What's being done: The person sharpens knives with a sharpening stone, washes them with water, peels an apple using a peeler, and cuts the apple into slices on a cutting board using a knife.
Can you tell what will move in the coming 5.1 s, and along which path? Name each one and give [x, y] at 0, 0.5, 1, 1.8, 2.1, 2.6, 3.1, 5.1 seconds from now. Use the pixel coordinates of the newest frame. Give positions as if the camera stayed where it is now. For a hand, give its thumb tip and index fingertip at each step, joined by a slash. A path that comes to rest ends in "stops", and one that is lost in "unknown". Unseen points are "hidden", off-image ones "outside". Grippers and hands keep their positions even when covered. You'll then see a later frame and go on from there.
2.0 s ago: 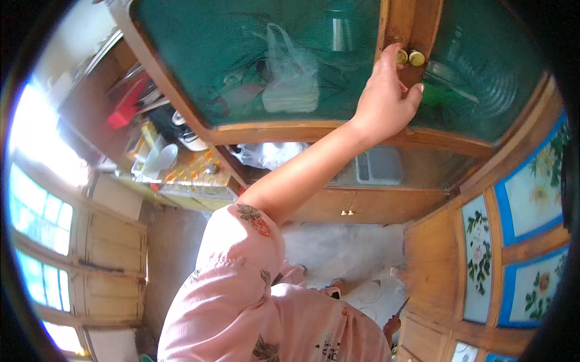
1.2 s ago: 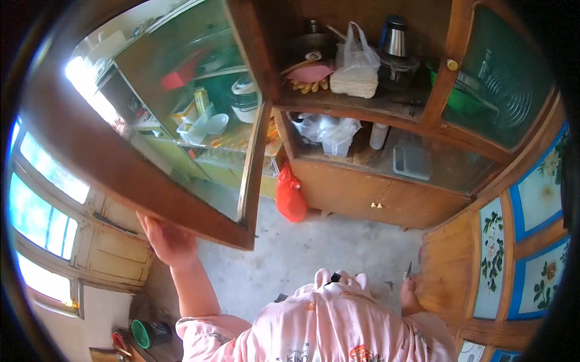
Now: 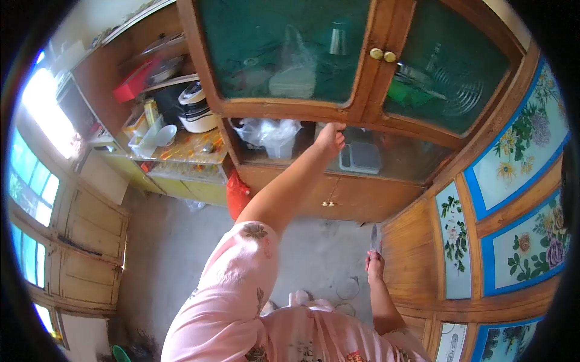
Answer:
wood-framed green cabinet door: [285, 50] [280, 35] [221, 78] [110, 127] [109, 122] [110, 110] [114, 116] hidden
small brown-handled knife: [374, 241] [390, 241] [373, 230] hidden hidden hidden hidden hidden
left hand: [342, 125]/[342, 127] [376, 69]/[366, 59] [257, 162]/[250, 140] [66, 215]/[69, 200] [68, 208]/[67, 196] [78, 207]/[67, 203] [74, 213]/[66, 207] unknown
right hand: [375, 250]/[368, 254] [388, 251]/[383, 253] [363, 232]/[367, 241] [230, 93]/[229, 95] [226, 82]/[226, 83] [231, 74]/[236, 76] [227, 79]/[227, 80] unknown

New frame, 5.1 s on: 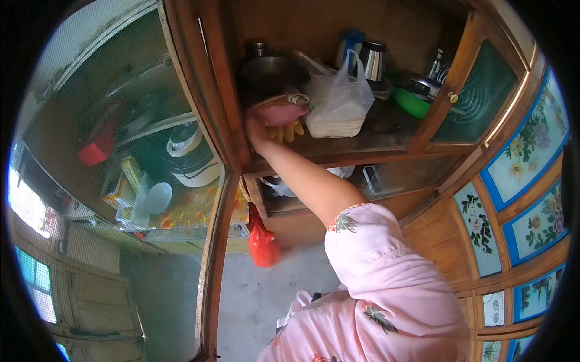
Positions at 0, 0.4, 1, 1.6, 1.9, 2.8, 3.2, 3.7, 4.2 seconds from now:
wood-framed green cabinet door: hidden [128, 194] [113, 236] [279, 175] [229, 174] stops
small brown-handled knife: hidden hidden [320, 161] [445, 229] [415, 264] [236, 310] [195, 310] [206, 301] [201, 300]
long knife with black-and-white handle: hidden hidden [293, 166] [394, 254] [386, 280] [183, 344] [193, 325] [201, 316] [196, 315]

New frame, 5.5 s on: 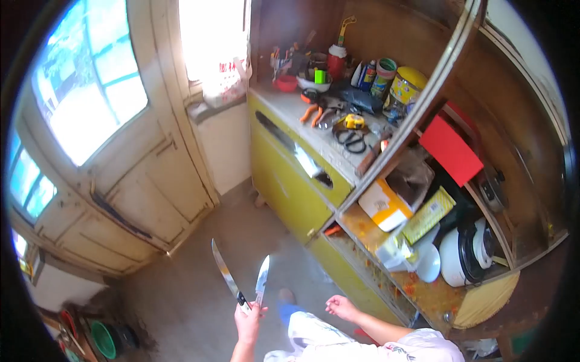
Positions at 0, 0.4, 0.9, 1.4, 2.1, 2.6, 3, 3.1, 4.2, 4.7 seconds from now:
small brown-handled knife: [262, 281] [240, 197] [223, 133] [213, 124] [169, 191] [111, 354] outside outside outside hidden
long knife with black-and-white handle: [227, 274] [202, 188] [198, 123] [187, 124] [118, 236] hidden hidden hidden hidden hidden
brown rectangular sharpening stone: hidden hidden hidden [288, 55] [160, 213] outside hidden hidden hidden hidden
left hand: [256, 304]/[254, 305] [228, 219]/[227, 221] [206, 145]/[206, 147] [200, 139]/[202, 141] [161, 240]/[159, 250] outside unknown
right hand: [327, 305]/[326, 306] [290, 223]/[289, 224] [296, 64]/[302, 67] [294, 61]/[294, 62] [176, 210]/[174, 212] [121, 353]/[118, 350] outside outside outside outside

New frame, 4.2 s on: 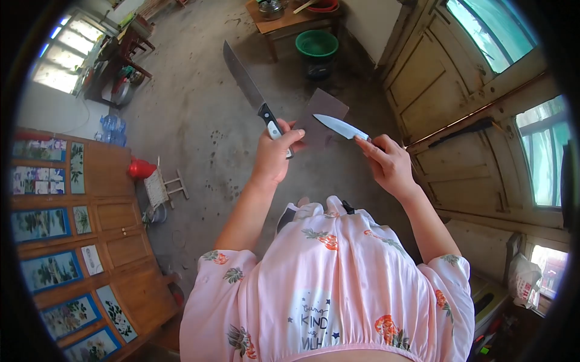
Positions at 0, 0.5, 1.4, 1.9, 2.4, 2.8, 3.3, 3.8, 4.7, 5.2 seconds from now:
small brown-handled knife: [344, 129] [329, 116] [381, 107] [345, 99] [345, 112] [353, 116] [343, 108] [340, 97] [359, 98] [353, 72]
long knife with black-and-white handle: [250, 91] [268, 81] [247, 65] [281, 63] [284, 62] [264, 58] [278, 54] [262, 57] [278, 45] [287, 34]
brown rectangular sharpening stone: [322, 116] [332, 120] [314, 96] [339, 110] [341, 109] [329, 104] [339, 103] [322, 100] [337, 90] [342, 72]
left hand: [302, 133]/[291, 134] [312, 133]/[298, 132] [297, 112]/[285, 115] [316, 122]/[305, 122] [319, 121]/[310, 121] [311, 115]/[302, 118] [317, 116]/[307, 117] [305, 112]/[296, 109] [324, 102]/[315, 99] [327, 79]/[318, 80]
right hand: [373, 156]/[358, 138] [363, 145]/[347, 129] [391, 133]/[386, 130] [366, 117]/[364, 129] [369, 124]/[369, 138] [374, 124]/[374, 137] [370, 119]/[370, 133] [367, 130]/[354, 112] [386, 123]/[371, 106] [385, 94]/[370, 81]

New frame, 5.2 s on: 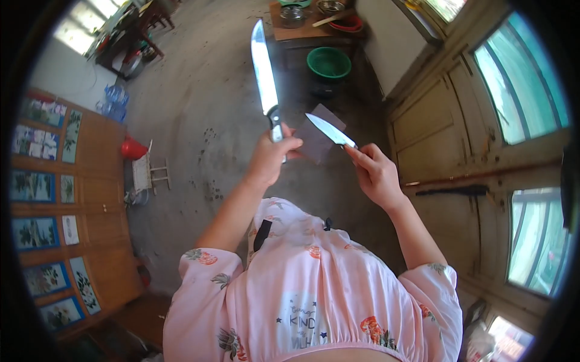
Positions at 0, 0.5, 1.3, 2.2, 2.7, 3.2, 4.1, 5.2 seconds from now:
small brown-handled knife: [333, 133] [223, 39] outside outside outside outside hidden outside
long knife with black-and-white handle: [266, 77] [187, 28] outside outside outside outside outside outside
brown rectangular sharpening stone: [318, 133] [213, 45] outside outside outside outside outside outside
left hand: [298, 140]/[289, 138] [203, 53]/[199, 53] outside outside outside outside outside outside
right hand: [363, 165]/[349, 149] [245, 49]/[232, 43] outside outside outside outside outside outside

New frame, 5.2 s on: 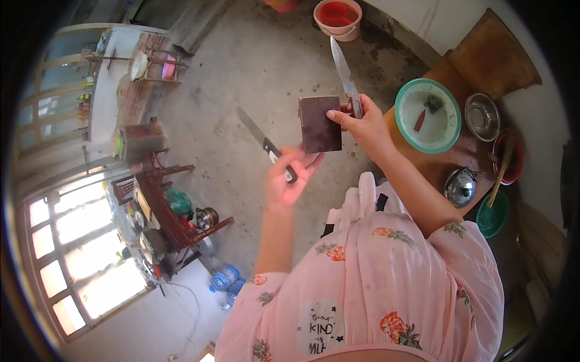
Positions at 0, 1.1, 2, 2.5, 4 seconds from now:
small brown-handled knife: [345, 74] [391, 131] [385, 142] [384, 126] [433, 110]
long knife with black-and-white handle: [259, 137] [241, 127] [249, 128] [280, 99] [329, 79]
brown rectangular sharpening stone: [321, 124] [313, 136] [329, 133] [359, 118] [388, 113]
left hand: [296, 152]/[292, 155] [303, 155]/[291, 164] [317, 153]/[305, 162] [345, 137]/[333, 146] [377, 130]/[369, 134]
right hand: [331, 113]/[341, 107] [400, 136]/[400, 141] [409, 161]/[413, 158] [411, 148]/[415, 142] [432, 135]/[431, 139]

